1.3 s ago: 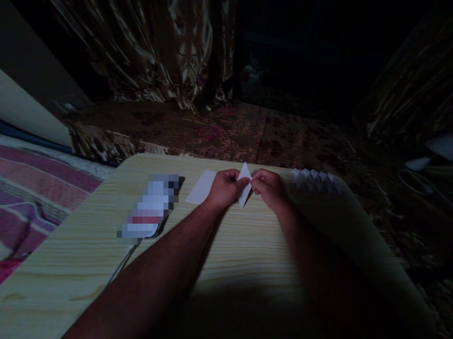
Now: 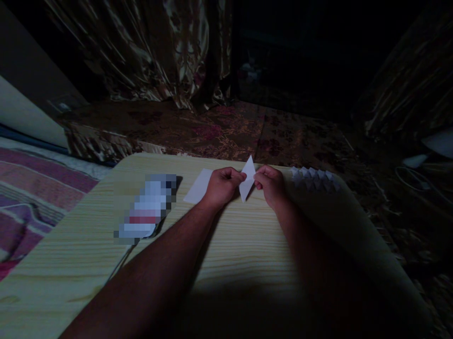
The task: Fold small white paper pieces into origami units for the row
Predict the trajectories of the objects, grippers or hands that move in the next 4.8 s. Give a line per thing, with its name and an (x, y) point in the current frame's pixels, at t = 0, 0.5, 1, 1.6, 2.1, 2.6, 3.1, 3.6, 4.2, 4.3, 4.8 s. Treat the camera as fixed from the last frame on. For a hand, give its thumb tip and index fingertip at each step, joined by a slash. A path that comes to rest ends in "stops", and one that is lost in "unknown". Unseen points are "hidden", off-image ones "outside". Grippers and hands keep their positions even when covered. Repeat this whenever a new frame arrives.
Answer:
right hand: (256, 176)/(257, 178) (258, 175)/(259, 177) (253, 177)/(255, 178) (252, 177)/(255, 179) (264, 165)/(263, 169) (252, 172)/(254, 170) (251, 171)/(251, 168) (250, 172)/(251, 175) stops

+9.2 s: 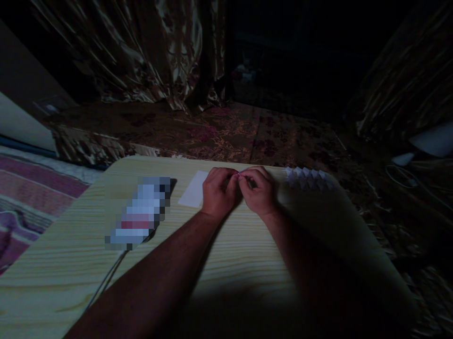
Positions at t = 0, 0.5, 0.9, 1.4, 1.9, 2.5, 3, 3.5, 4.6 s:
folded white paper piece: (239, 173) (241, 172) (240, 173) (240, 172) (240, 173) (238, 185) (238, 184) (240, 184) (241, 188)

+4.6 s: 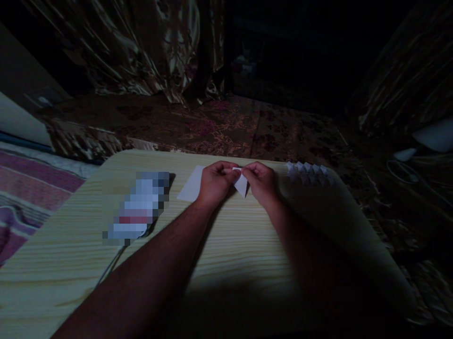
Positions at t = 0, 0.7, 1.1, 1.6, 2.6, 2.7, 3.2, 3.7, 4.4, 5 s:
folded white paper piece: (241, 183) (240, 183) (244, 183) (242, 185) (244, 185) (244, 185) (243, 186) (244, 186) (240, 180) (237, 174)
left hand: (242, 171)/(238, 168) (239, 171)/(236, 173) (237, 166)/(237, 173) (241, 173)/(238, 179) (244, 175)/(238, 182) (245, 175)/(237, 182) (241, 172)/(236, 182) (240, 172)/(237, 178) (239, 170)/(238, 170) (237, 172)/(237, 164)

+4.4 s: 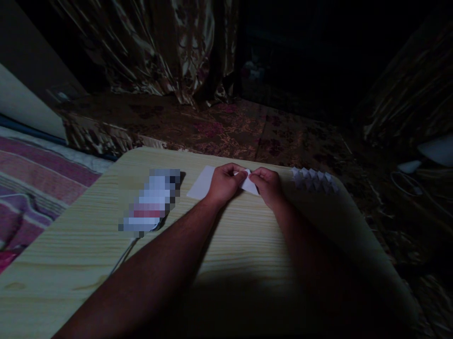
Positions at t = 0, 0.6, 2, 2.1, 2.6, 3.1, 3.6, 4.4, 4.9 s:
folded white paper piece: (248, 183) (246, 177) (246, 167) (245, 165) (251, 167) stops
left hand: (248, 173)/(246, 173) (245, 174)/(246, 167) (241, 168)/(235, 163) (241, 168)/(234, 162) (244, 172)/(246, 167) (246, 170)/(246, 170) (246, 171)/(246, 171) (248, 172)/(248, 172) (249, 174)/(250, 173)
right hand: (250, 176)/(252, 179) (250, 175)/(251, 179) (258, 168)/(258, 169) (259, 167)/(259, 170) (260, 167)/(259, 172) (257, 169)/(258, 173) (255, 170)/(255, 174) stops

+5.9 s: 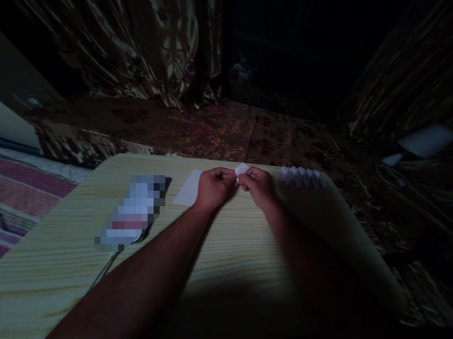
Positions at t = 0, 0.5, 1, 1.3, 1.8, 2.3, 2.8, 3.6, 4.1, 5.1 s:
right hand: (240, 175)/(244, 180) (239, 176)/(242, 179) (238, 176)/(240, 180) (237, 176)/(245, 170) (240, 175)/(239, 172) stops

